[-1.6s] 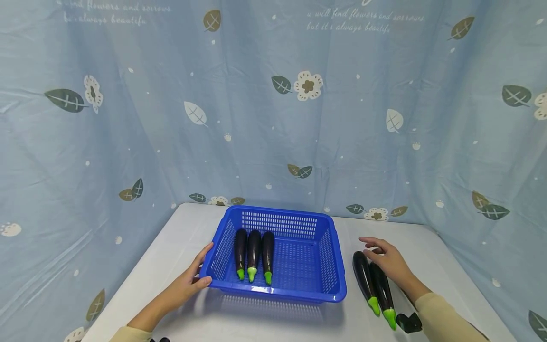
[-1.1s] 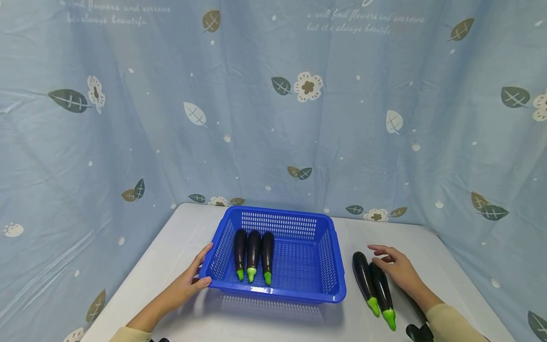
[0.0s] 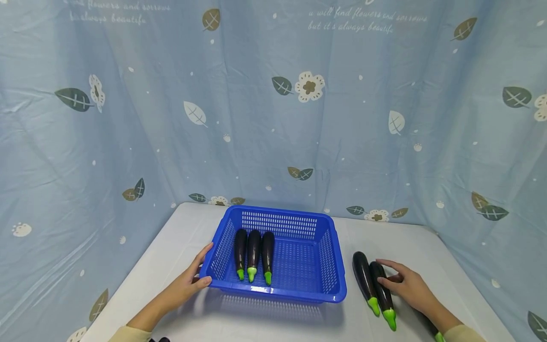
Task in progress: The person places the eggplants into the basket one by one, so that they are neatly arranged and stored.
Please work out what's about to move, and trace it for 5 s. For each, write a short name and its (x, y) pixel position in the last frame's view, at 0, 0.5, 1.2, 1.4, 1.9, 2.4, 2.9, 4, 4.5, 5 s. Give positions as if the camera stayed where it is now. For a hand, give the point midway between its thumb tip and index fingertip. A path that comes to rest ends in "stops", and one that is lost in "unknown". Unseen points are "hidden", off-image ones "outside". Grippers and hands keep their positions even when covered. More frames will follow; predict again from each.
dark purple eggplant with green stem: (383, 293) (383, 294) (384, 293) (383, 291) (382, 285) (380, 278) (369, 272) (357, 256) (353, 252) (343, 248)
right hand: (378, 272) (376, 277) (376, 277) (377, 275) (378, 269) (374, 262) (364, 257) (352, 241) (349, 236) (339, 232)

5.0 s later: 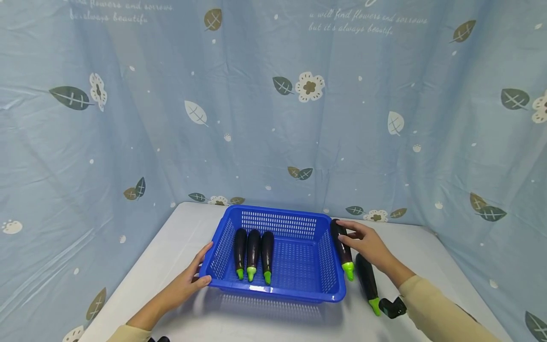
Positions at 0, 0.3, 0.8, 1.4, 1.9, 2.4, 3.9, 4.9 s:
dark purple eggplant with green stem: (343, 247) (336, 245) (324, 240) (313, 234) (302, 233) (291, 243) (280, 256) (281, 258)
right hand: (339, 231) (331, 229) (320, 225) (308, 219) (296, 220) (283, 231) (278, 242) (297, 229)

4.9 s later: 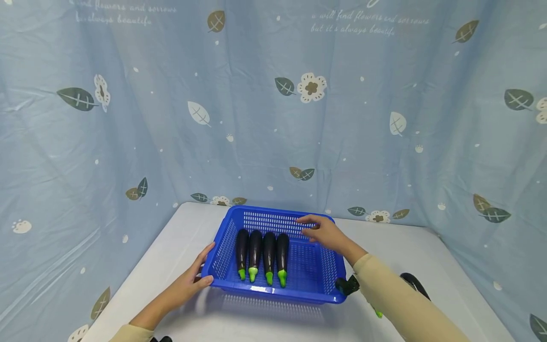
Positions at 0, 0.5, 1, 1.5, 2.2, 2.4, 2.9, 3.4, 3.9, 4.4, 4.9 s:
dark purple eggplant with green stem: (378, 312) (378, 312) (378, 312) (378, 312) (378, 312) (378, 312) (373, 283) (371, 284) (372, 287) (374, 288) (375, 281)
right hand: (299, 228) (321, 224) (337, 225) (357, 235) (368, 257) (367, 261) (364, 265) (363, 265) (363, 261) (362, 255) (361, 249)

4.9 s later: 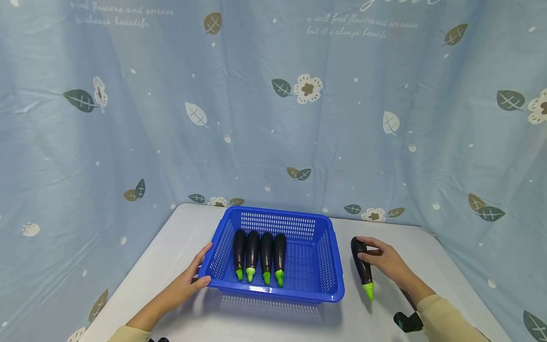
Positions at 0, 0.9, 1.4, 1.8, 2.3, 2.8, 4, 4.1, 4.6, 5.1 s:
dark purple eggplant with green stem: (362, 266) (351, 251) (343, 246) (332, 243) (321, 240) (315, 239) (298, 251) (298, 252) (294, 258) (293, 260)
right hand: (357, 248) (347, 233) (339, 228) (328, 225) (316, 223) (310, 222) (291, 239) (290, 240) (288, 245) (288, 245)

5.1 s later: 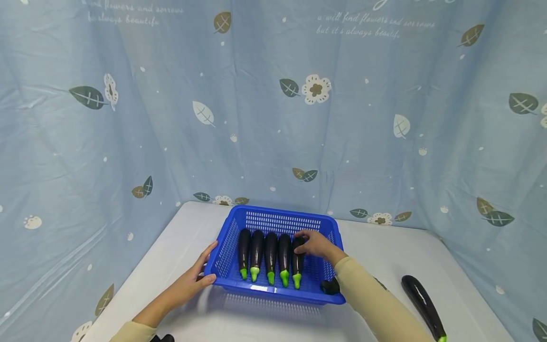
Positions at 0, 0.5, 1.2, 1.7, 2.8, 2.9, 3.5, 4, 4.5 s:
right hand: (293, 246) (297, 241) (306, 232) (319, 229) (346, 239) (347, 240) (354, 251) (365, 257) (379, 262)

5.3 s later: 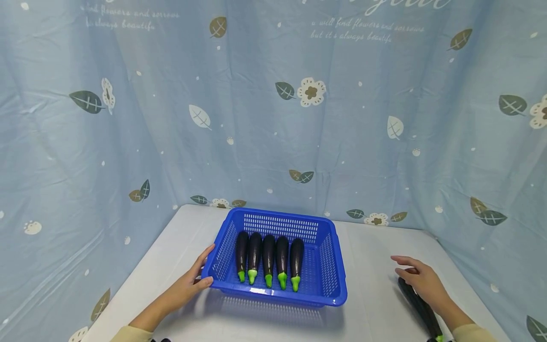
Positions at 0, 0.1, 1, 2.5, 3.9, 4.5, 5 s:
long dark eggplant with green stem: (421, 308) (421, 308) (421, 306) (413, 306) (388, 289) (375, 282) (369, 279)
right hand: (396, 267) (398, 267) (406, 284) (404, 287) (380, 270) (369, 263) (364, 260)

